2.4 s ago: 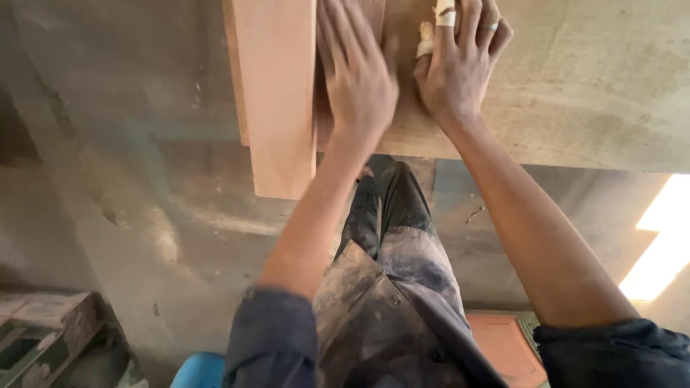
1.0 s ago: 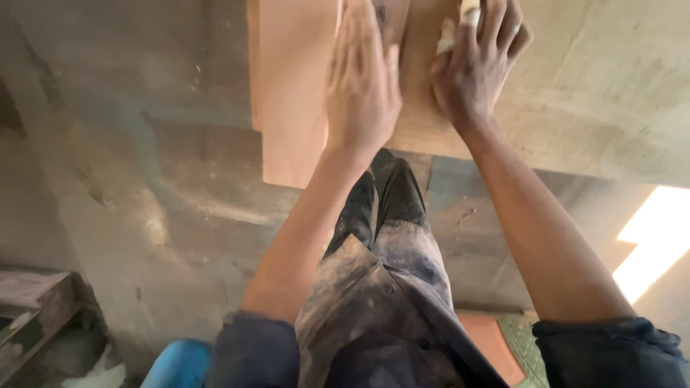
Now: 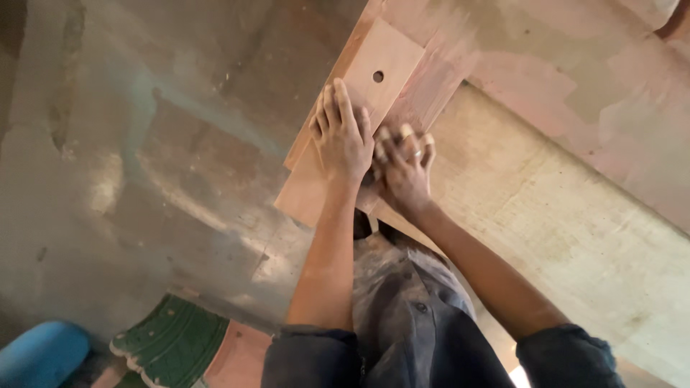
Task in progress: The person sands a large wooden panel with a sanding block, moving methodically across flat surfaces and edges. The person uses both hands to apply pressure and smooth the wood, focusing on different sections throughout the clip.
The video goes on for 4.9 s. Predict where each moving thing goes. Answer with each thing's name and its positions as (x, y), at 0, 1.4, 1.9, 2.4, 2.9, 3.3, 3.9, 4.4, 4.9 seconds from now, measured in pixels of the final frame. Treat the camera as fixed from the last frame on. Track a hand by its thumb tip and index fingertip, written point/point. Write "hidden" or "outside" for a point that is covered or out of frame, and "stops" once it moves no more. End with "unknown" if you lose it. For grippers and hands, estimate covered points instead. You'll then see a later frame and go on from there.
dark sanding block: (375, 167) (388, 150) (387, 164) (405, 162) (415, 159) (397, 191) (465, 49) (404, 106) (428, 95)
left hand: (361, 111)/(334, 82) (360, 110)/(333, 82) (362, 111)/(334, 84) (368, 139)/(348, 107) (379, 210)/(367, 183) (385, 208)/(367, 179) (421, 175)/(408, 139) (417, 169)/(405, 135) (439, 158)/(428, 119)
right hand: (380, 164)/(376, 141) (391, 155)/(389, 127) (391, 160)/(386, 136) (408, 171)/(409, 143) (415, 162)/(408, 139) (403, 180)/(396, 155) (468, 70)/(475, 45) (420, 101)/(423, 73) (440, 145)/(423, 104)

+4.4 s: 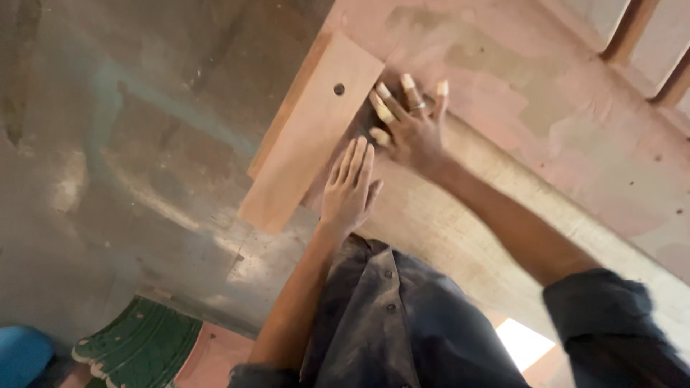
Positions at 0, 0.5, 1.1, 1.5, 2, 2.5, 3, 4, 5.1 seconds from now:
dark sanding block: (373, 116) (397, 107) (404, 87) (406, 97) (402, 91) (384, 17) (375, 40) (392, 32) (386, 26)
left hand: (382, 180)/(370, 147) (403, 170)/(393, 133) (441, 114)/(423, 62) (439, 115)/(435, 69) (432, 130)/(424, 85) (448, 35)/(397, 17) (426, 1)/(372, 24) (372, 14)/(331, 4) (314, 31)/(306, 44)
right hand: (388, 112)/(391, 86) (407, 156)/(392, 116) (521, 97)/(533, 68) (519, 94)/(533, 64) (522, 96)/(535, 67) (522, 96)/(535, 68) (524, 98)/(535, 70) (525, 94)/(539, 67) (396, 85)/(395, 64)

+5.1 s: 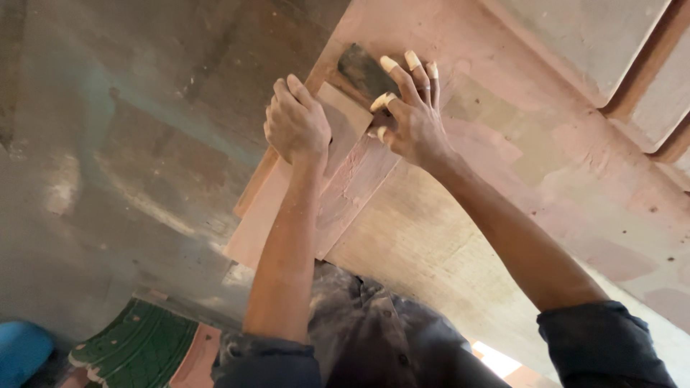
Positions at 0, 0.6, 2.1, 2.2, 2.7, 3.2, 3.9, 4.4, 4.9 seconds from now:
dark sanding block: (368, 74) (369, 82) (362, 96) (365, 106) (378, 92) (329, 85) (395, 130) (361, 86) (358, 79)
right hand: (379, 130)/(378, 111) (382, 122)/(386, 102) (373, 105)/(377, 98) (391, 117)/(387, 104) (392, 103)/(390, 84) (348, 94)/(324, 65) (414, 144)/(396, 120) (385, 98)/(373, 67) (395, 123)/(362, 95)

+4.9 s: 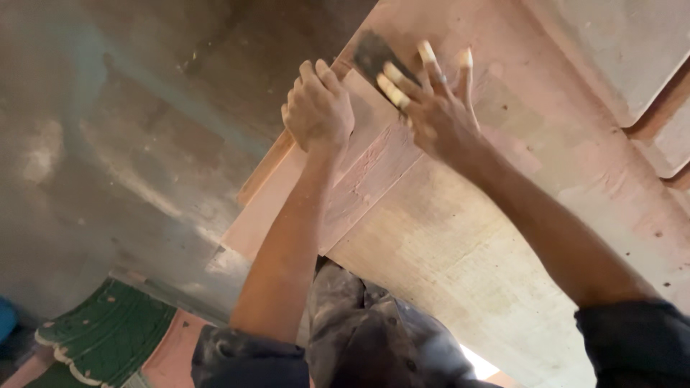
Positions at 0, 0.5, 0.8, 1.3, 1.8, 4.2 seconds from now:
dark sanding block: (383, 67) (345, 31) (366, 19) (372, 53) outside hidden
right hand: (414, 118)/(385, 85) (388, 75)/(369, 60) (403, 64)/(386, 44) (414, 63)/(398, 34) (446, 59)/(444, 19) (675, 67)/outside

